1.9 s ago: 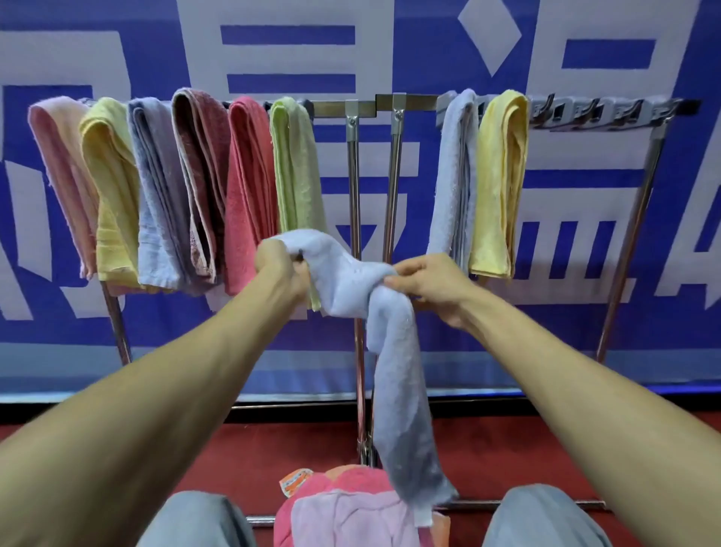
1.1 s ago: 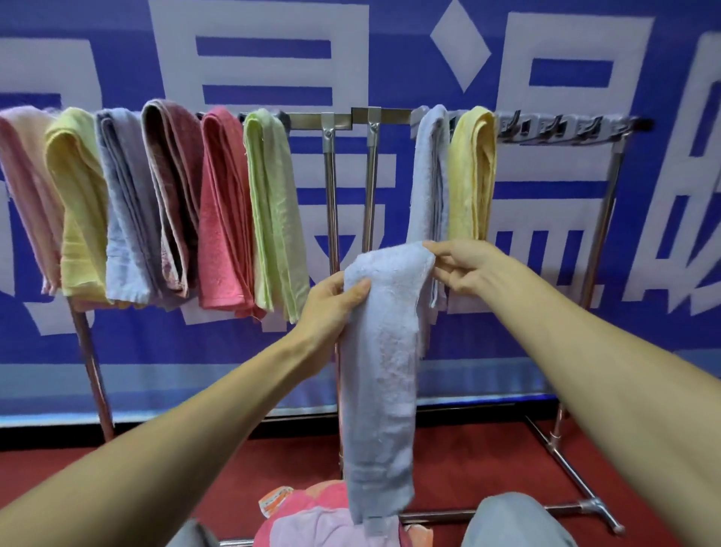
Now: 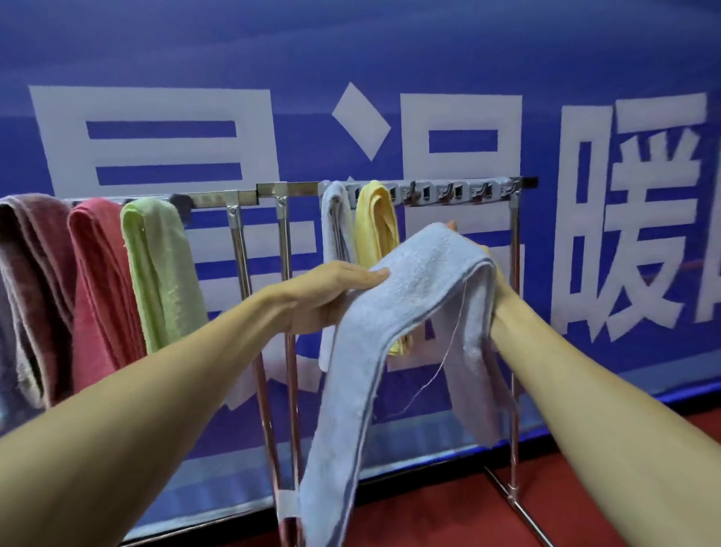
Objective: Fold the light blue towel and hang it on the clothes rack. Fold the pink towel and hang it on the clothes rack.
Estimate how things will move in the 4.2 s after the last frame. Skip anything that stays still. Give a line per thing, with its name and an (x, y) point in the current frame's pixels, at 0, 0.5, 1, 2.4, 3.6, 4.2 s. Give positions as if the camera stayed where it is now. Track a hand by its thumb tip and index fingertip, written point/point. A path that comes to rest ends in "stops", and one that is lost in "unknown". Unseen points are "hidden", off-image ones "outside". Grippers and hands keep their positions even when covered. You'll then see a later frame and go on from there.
light blue towel: (389, 310) (448, 288) (419, 264) (375, 379) stops
left hand: (392, 277)/(390, 302) (427, 212)/(441, 222) (394, 188)/(395, 190) (328, 294)/(342, 293) outside outside
right hand: (447, 248)/(441, 250) (468, 215)/(453, 220) (438, 200)/(429, 198) (363, 290)/(364, 296) outside outside

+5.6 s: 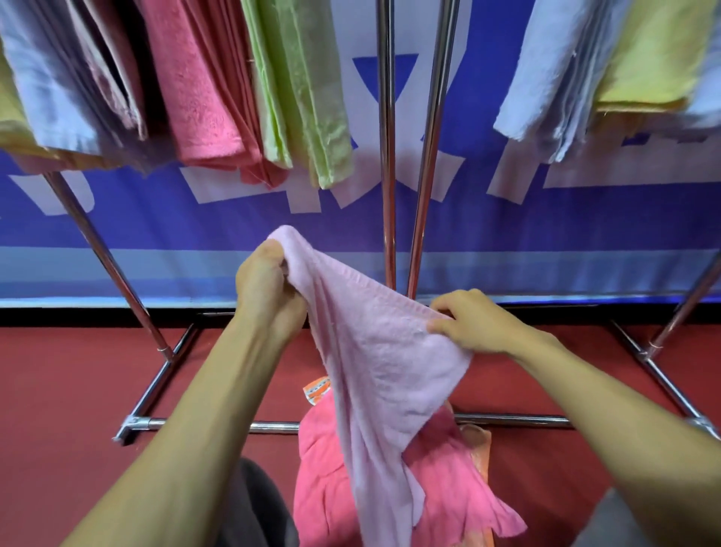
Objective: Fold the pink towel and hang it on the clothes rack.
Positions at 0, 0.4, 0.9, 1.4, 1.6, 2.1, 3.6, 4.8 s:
light pink striped towel: (377, 372) (370, 380) (395, 398) (392, 410) (389, 413) (367, 398) (388, 263) (382, 429)
left hand: (291, 250)/(292, 247) (333, 268)/(352, 263) (407, 296)/(401, 285) (399, 288)/(405, 275) (383, 290)/(392, 289) (338, 277)/(352, 268) outside (358, 326)/(359, 323)
right hand: (428, 325)/(445, 331) (400, 289)/(393, 291) (405, 297)/(394, 294) (406, 283)/(403, 285) (437, 287)/(421, 281) (371, 337)/(404, 340) outside (418, 303)/(416, 298)

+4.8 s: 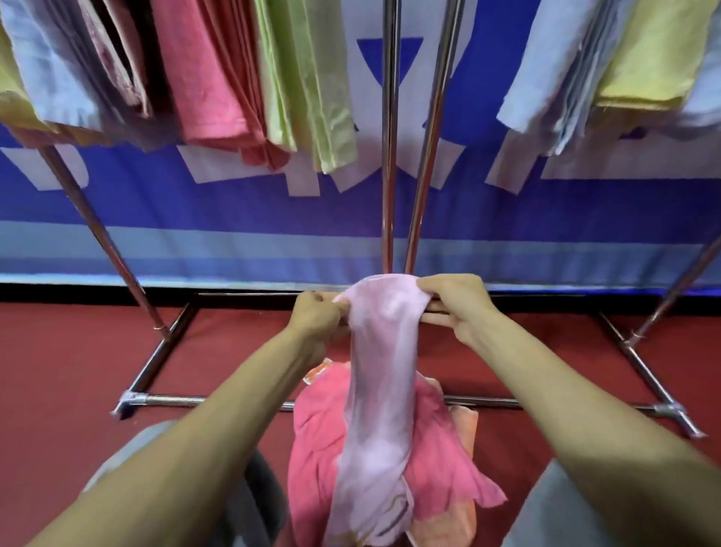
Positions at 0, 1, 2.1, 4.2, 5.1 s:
light pink striped towel: (377, 406) (380, 416) (386, 389) (468, 191) (596, 182)
left hand: (357, 309)/(358, 306) (370, 313)/(365, 264) (394, 269)/(401, 278) (260, 43)/(287, 58) outside
right hand: (415, 288)/(413, 283) (392, 281)/(387, 292) (419, 285)/(412, 267) (517, 20)/outside outside

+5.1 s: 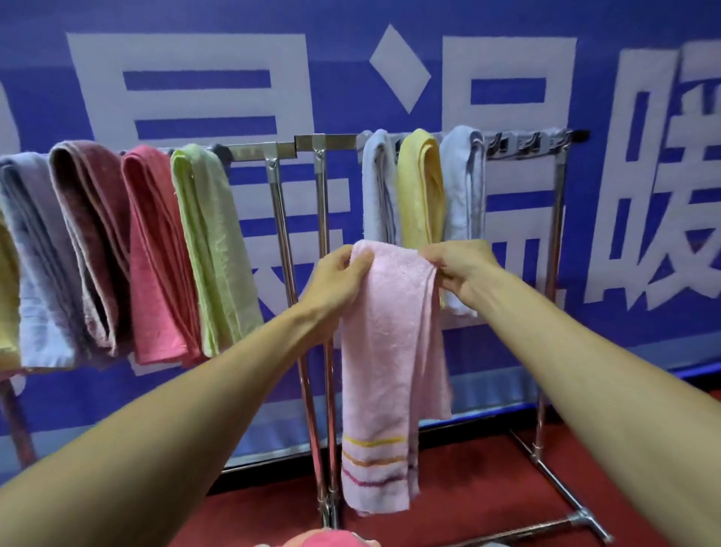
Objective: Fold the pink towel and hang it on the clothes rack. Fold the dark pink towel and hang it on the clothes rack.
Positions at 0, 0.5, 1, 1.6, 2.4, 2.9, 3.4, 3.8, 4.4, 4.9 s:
light pink striped towel: (389, 367) (449, 319) (519, 262) (522, 216) (501, 238) (500, 242) (500, 242) hidden hidden hidden
dark pink towel: (329, 539) (329, 539) (329, 539) (329, 539) (329, 539) (329, 539) (329, 539) (329, 539) outside (265, 494)
left hand: (369, 248)/(382, 258) (487, 183)/(478, 216) (533, 198)/(537, 218) (501, 122)/(506, 129) (489, 176)/(484, 175) (439, 200)/(454, 199) (312, 406)/(315, 406) (317, 528)/(324, 525) outside (302, 516)/(308, 501)
right hand: (417, 261)/(425, 256) (470, 224)/(459, 238) (573, 161)/(585, 163) (549, 124)/(552, 131) (528, 180)/(517, 178) (461, 199)/(452, 201) (357, 377)/(354, 383) (368, 494)/(365, 502) outside (330, 508)/(324, 501)

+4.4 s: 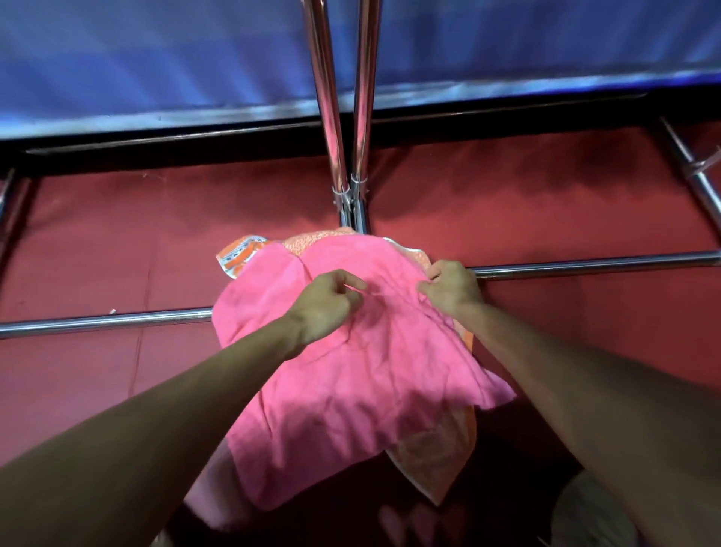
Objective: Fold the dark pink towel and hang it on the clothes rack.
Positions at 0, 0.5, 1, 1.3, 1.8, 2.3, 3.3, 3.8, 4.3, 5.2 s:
dark pink towel: (355, 367) (281, 431) hidden hidden hidden hidden hidden hidden hidden hidden
left hand: (353, 299)/(367, 294) (303, 247)/(315, 216) (4, 187)/(51, 160) unknown
right hand: (419, 288)/(425, 281) (374, 233)/(360, 219) unknown

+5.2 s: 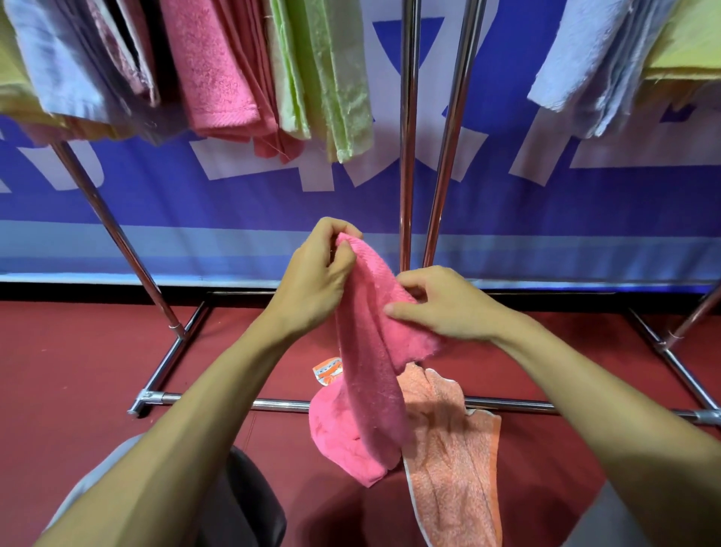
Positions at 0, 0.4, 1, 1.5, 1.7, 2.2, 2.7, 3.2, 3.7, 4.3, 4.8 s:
dark pink towel: (370, 361) (376, 350) (372, 216) (443, 184) (438, 249) (415, 375) (405, 377) (419, 389) (425, 396) (437, 391) (443, 314)
left hand: (345, 236)/(359, 238) (337, 227)/(343, 234) outside outside outside (376, 252)/(383, 256) (407, 252)/(404, 250) (397, 296)/(407, 243) (378, 273)/(384, 237) (427, 275)/(417, 273) (452, 109)/(456, 92)
right hand: (378, 307)/(400, 312) (414, 263)/(431, 279) outside outside outside (444, 252)/(442, 247) (424, 262)/(420, 259) (436, 253)/(433, 261) (441, 271)/(433, 268) (453, 262)/(450, 240) (482, 106)/(487, 75)

